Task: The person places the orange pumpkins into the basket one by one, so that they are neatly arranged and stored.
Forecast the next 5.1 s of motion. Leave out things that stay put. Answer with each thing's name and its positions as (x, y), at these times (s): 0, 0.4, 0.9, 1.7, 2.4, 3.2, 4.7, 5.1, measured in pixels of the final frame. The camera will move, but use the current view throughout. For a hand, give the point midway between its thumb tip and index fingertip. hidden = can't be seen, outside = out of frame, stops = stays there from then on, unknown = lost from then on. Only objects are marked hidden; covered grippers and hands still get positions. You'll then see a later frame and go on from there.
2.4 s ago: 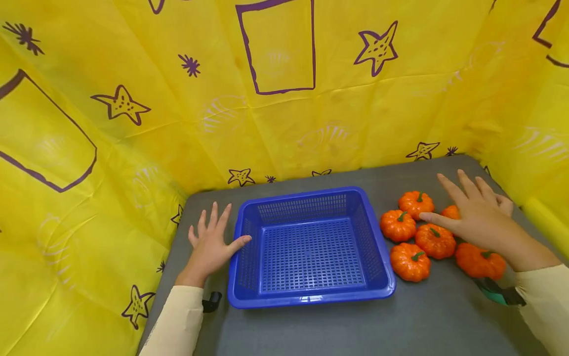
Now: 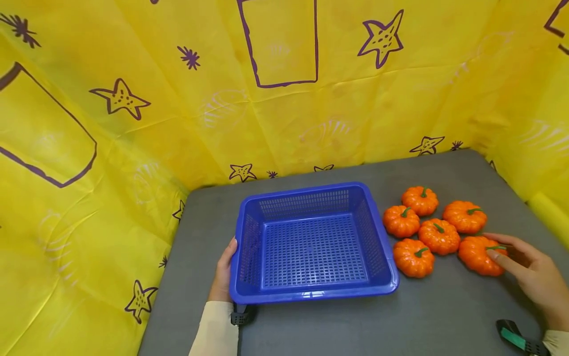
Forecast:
small orange pumpkin: (483, 255) (483, 255) (483, 254) (481, 247) (463, 237) (432, 230) (368, 215) (350, 217)
right hand: (487, 245) (486, 246) (489, 244) (492, 237) (471, 226) (437, 218) (373, 208) (354, 211)

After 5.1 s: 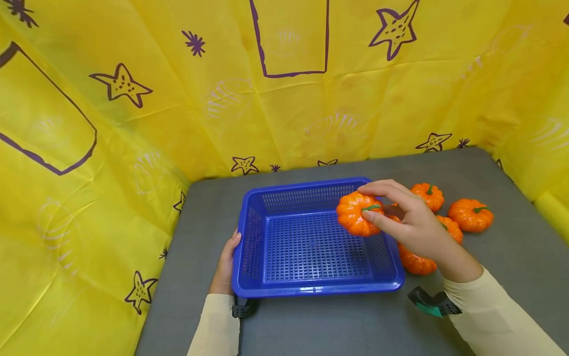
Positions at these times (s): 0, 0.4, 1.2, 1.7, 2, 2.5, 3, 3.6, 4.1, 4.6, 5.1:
small orange pumpkin: (360, 214) (346, 217) (321, 215) (309, 214) (301, 213) (289, 210) (278, 211) (272, 208) (274, 215) (277, 221) (276, 222)
right hand: (362, 207) (345, 210) (319, 209) (305, 206) (296, 205) (283, 203) (270, 203) (263, 201) (266, 208) (268, 214) (268, 217)

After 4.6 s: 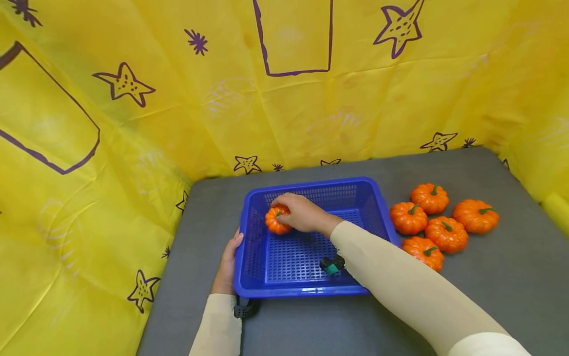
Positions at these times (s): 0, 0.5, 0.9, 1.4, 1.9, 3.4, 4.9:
right hand: (270, 214) (270, 217) (271, 211) (278, 199) (288, 187) (326, 182) (402, 182)

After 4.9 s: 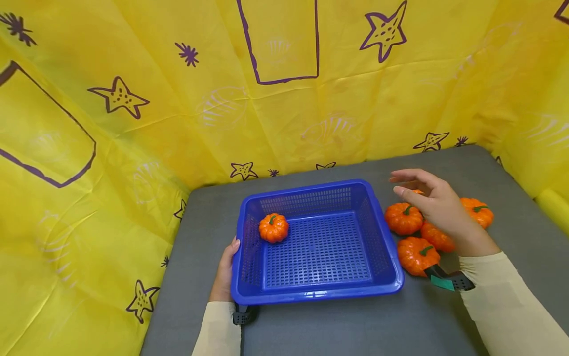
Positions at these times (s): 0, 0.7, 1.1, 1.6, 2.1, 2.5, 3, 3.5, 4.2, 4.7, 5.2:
small orange pumpkin: (476, 213) (476, 213) (476, 213) (476, 213) (476, 213) (476, 213) (468, 216) (470, 215) (478, 210) (474, 207) (467, 204)
right hand: (393, 183) (436, 178) (458, 173) (481, 177) (484, 189) (477, 199) (474, 205) (479, 205) (492, 200) (488, 196) (479, 194)

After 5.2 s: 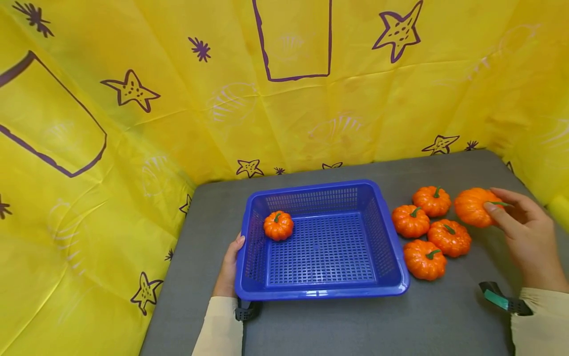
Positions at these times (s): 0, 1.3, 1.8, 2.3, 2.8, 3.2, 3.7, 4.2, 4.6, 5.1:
small orange pumpkin: (478, 208) (416, 215) (394, 220) (368, 230) (340, 244) (322, 250) (302, 254) (278, 258) (269, 267) (271, 269)
right hand: (489, 199) (426, 206) (400, 214) (370, 225) (339, 238) (319, 244) (296, 248) (271, 253) (261, 260) (264, 264)

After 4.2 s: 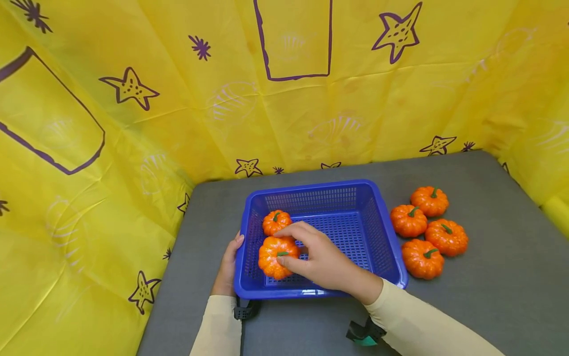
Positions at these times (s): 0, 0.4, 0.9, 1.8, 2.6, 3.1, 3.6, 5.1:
small orange pumpkin: (278, 257) (269, 266) (271, 268) (275, 268) stops
right hand: (271, 251) (260, 259) (263, 263) (268, 271) (265, 262) (278, 254) (294, 242) (357, 212)

